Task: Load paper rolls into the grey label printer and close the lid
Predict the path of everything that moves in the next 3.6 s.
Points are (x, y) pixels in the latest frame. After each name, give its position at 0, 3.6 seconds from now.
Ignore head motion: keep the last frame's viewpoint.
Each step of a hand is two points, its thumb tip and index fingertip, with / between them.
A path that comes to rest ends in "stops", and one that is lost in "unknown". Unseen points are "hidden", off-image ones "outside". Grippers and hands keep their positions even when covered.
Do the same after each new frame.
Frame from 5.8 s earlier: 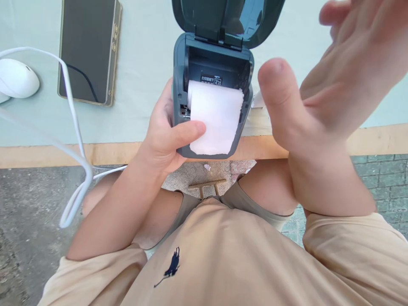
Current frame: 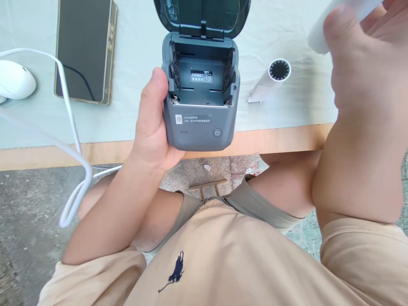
thin white paper roll with wide black core: (269, 82) (206, 118)
left hand: (156, 63)/(209, 62) (208, 117)/(180, 41)
right hand: (321, 35)/outside (231, 77)/(219, 1)

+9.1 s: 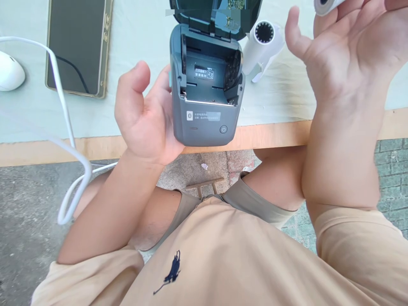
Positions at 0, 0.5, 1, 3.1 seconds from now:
thick white paper roll with narrow core: (328, 5) (279, 34) (223, 66) (206, 115)
left hand: (120, 44)/(202, 52) (155, 63)/(203, 54) (192, 96)/(195, 63) (207, 103)/(192, 61)

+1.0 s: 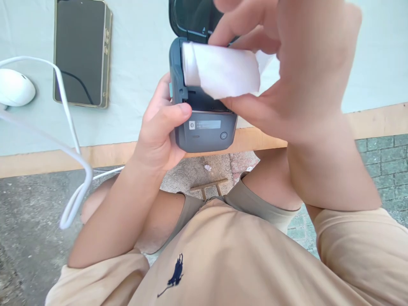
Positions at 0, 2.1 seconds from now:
thick white paper roll with narrow core: (220, 70) (205, 119)
left hand: (188, 103)/(189, 72) (202, 110)/(187, 69)
right hand: (221, 84)/(215, 49) (218, 89)/(210, 58)

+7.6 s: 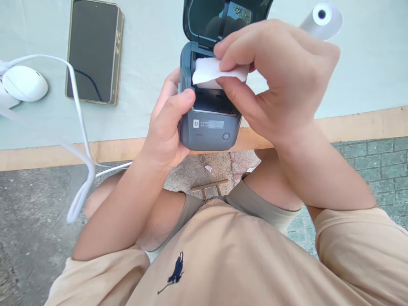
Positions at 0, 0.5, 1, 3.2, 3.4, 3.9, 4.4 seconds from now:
grey label printer: (210, 92) (211, 93) (212, 94) (214, 95) (214, 95) (203, 86) (209, 86)
thin white paper roll with wide black core: (217, 72) (213, 71) (219, 72) (234, 63) (224, 77) (203, 99) (209, 104)
left hand: (190, 90)/(195, 72) (190, 88)/(196, 70) (197, 91)/(200, 68) (196, 93)/(202, 71) (196, 92)/(202, 72) (184, 92)/(198, 77) (203, 115)/(192, 73)
right hand: (232, 73)/(227, 75) (233, 68)/(234, 78) (230, 86)/(229, 78) (235, 77)/(222, 23) (231, 86)/(224, 64) (213, 130)/(214, 118) unknown

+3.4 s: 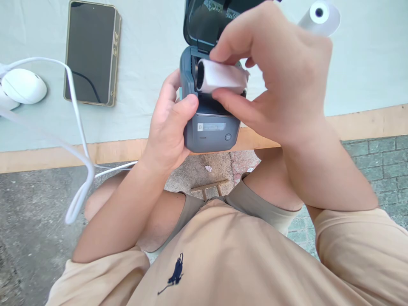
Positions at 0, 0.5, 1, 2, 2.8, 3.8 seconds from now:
grey label printer: (211, 95) (199, 87) (205, 86) (213, 100) (214, 100) (210, 92)
thin white paper roll with wide black core: (221, 77) (199, 99) (206, 104) (212, 134) (215, 132) (212, 99)
left hand: (192, 93)/(199, 72) (179, 92)/(195, 78) (200, 116)/(189, 74) (176, 81)/(209, 77) (174, 80)/(200, 72) (183, 86)/(201, 73)
right hand: (227, 86)/(221, 64) (210, 131)/(211, 119) unknown

